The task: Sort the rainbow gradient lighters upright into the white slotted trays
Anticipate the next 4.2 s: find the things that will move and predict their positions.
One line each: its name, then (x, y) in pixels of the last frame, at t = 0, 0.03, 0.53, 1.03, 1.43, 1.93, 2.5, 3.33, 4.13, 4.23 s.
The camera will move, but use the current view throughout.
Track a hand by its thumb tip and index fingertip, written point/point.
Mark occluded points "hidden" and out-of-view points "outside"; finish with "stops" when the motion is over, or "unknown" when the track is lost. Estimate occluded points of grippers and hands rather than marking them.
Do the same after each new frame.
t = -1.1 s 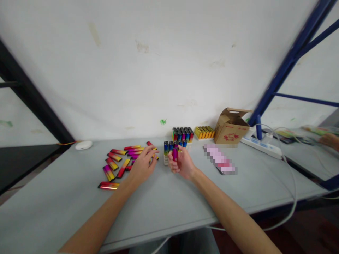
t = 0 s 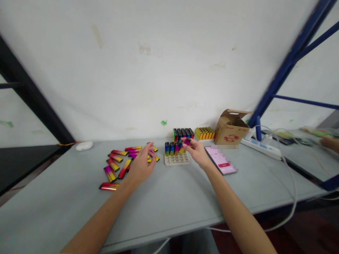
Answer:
purple-gold gradient lighter: (185, 144) (185, 144) (182, 148) (181, 149) stops
purple-gold gradient lighter: (154, 159) (154, 159) (154, 159) (154, 159) (154, 159) (155, 157) (161, 164) (159, 154) (147, 153) (146, 153)
left hand: (155, 154)/(154, 143) (155, 154)/(154, 143) (155, 155)/(156, 147) (156, 156)/(158, 155) (155, 156)/(158, 156) (153, 159)/(153, 155) (158, 159)/(157, 154) (164, 160)/(162, 155) (143, 144)/(151, 150) (142, 144)/(150, 151)
right hand: (183, 144)/(181, 139) (182, 145)/(181, 139) (182, 150)/(181, 145) (183, 150)/(182, 145) (184, 150)/(183, 142) (185, 146)/(184, 141) (188, 146)/(181, 142) (191, 144)/(187, 141) (176, 161)/(180, 145) (176, 162)/(180, 145)

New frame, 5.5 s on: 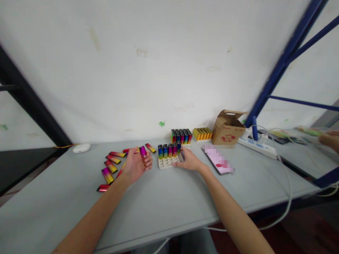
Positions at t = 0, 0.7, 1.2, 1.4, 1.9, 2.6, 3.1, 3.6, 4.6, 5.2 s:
purple-gold gradient lighter: (144, 155) (147, 155) (148, 158) (152, 161) (147, 154) (147, 160) (149, 160) (149, 160) (163, 165) (168, 161)
left hand: (141, 147)/(146, 156) (145, 145)/(152, 158) (149, 149)/(151, 160) (153, 154)/(153, 160) (146, 145)/(153, 151) (148, 149)/(147, 164) (149, 150)/(149, 164) (152, 153)/(151, 161) (168, 161)/(169, 164) (172, 164)/(172, 168)
right hand: (173, 165)/(176, 149) (179, 165)/(180, 151) (179, 166)/(179, 150) (178, 166)/(179, 151) (178, 166)/(179, 150) (178, 166)/(179, 151) (178, 166)/(179, 151) (178, 166)/(179, 151) (179, 154)/(176, 155) (172, 157)/(172, 157)

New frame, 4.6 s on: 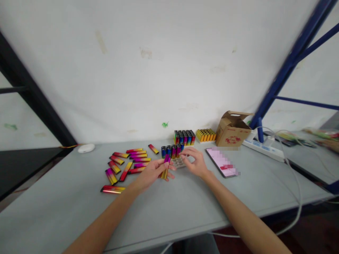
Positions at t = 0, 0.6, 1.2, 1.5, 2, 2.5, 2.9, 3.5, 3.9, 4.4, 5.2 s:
purple-gold gradient lighter: (166, 167) (172, 163) (186, 149) stops
purple-gold gradient lighter: (141, 164) (141, 164) (141, 164) (141, 164) (141, 164) (141, 164) (146, 165) (151, 165) (156, 168) (157, 170) (156, 156)
left hand: (172, 163)/(173, 166) (175, 166)/(176, 170) (168, 163)/(168, 164) (165, 162)/(166, 164) (165, 168)/(167, 165) (168, 179)/(171, 168) (161, 166)/(164, 160) (155, 165)/(156, 168) (154, 163)/(150, 161) (161, 172)/(159, 171) (159, 159)/(155, 153)
right hand: (182, 156)/(179, 157) (175, 158)/(175, 159) (187, 148)/(186, 146) (187, 148)/(185, 147) (186, 150)/(183, 147) (181, 159)/(184, 145) (181, 167)/(183, 149) stops

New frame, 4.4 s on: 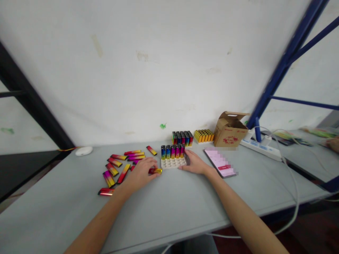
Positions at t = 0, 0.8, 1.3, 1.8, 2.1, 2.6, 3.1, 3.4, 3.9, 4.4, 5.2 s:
purple-gold gradient lighter: (154, 171) (153, 157) (148, 155) (151, 161) (153, 163) (153, 164) (154, 165) (155, 165) (155, 163) (163, 162) (167, 155)
left hand: (159, 173)/(158, 172) (157, 160)/(153, 154) (149, 151)/(150, 152) (149, 152)/(154, 158) (152, 153)/(154, 160) (153, 157)/(155, 162) (154, 158)/(156, 162) (155, 158)/(158, 162) (154, 155)/(160, 158) (167, 163)/(169, 161) (166, 164)/(166, 158)
right hand: (179, 168)/(181, 150) (180, 168)/(181, 150) (179, 168)/(181, 151) (179, 168)/(180, 150) (179, 168)/(181, 151) (179, 168)/(181, 152) (179, 168)/(181, 151) (179, 168)/(181, 152) (179, 168)/(181, 151) (190, 148)/(189, 141) (169, 153)/(167, 150)

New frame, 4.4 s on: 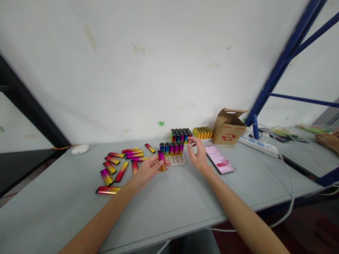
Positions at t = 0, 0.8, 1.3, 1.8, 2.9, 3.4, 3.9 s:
purple-gold gradient lighter: (162, 160) (165, 154) (163, 154) stops
purple-gold gradient lighter: (139, 159) (139, 159) (139, 159) (145, 160) (149, 160) (151, 156) (147, 160)
left hand: (165, 161)/(167, 159) (165, 162)/(164, 156) (152, 158)/(153, 158) (148, 162)/(148, 162) (144, 162)/(146, 159) (148, 148)/(151, 150) (144, 149)/(152, 155)
right hand: (188, 146)/(187, 139) (167, 151)/(165, 148) (164, 154)/(161, 152) (167, 153)/(163, 148) (170, 157)/(167, 146) (176, 151)/(174, 142) (177, 150)/(179, 139)

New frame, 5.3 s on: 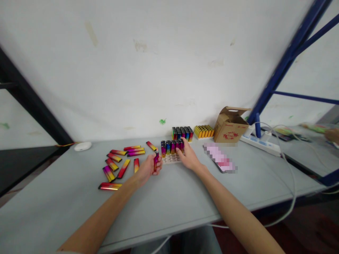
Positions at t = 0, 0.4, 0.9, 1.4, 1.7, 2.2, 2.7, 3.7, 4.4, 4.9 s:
purple-gold gradient lighter: (156, 161) (155, 161) (154, 157) (163, 159) (164, 160) (171, 149) (168, 151) stops
purple-gold gradient lighter: (136, 153) (136, 153) (136, 153) (136, 153) (136, 153) (136, 153) (136, 153) (137, 153) (148, 153) (152, 154)
left hand: (158, 155)/(158, 160) (157, 154)/(157, 160) (155, 152)/(158, 154) (169, 164)/(170, 162) (169, 163)/(169, 161) (159, 156)/(158, 155) (155, 157)/(153, 149) (154, 157)/(153, 153) (147, 155)/(150, 148) (155, 149)/(152, 144)
right hand: (177, 149)/(180, 137) (177, 149)/(180, 137) (178, 147)/(182, 136) (172, 153)/(168, 149) (166, 157)/(165, 154) (174, 148)/(173, 146) (172, 149)/(171, 147) (183, 145)/(179, 140) (187, 143)/(184, 140) (181, 148)/(177, 145)

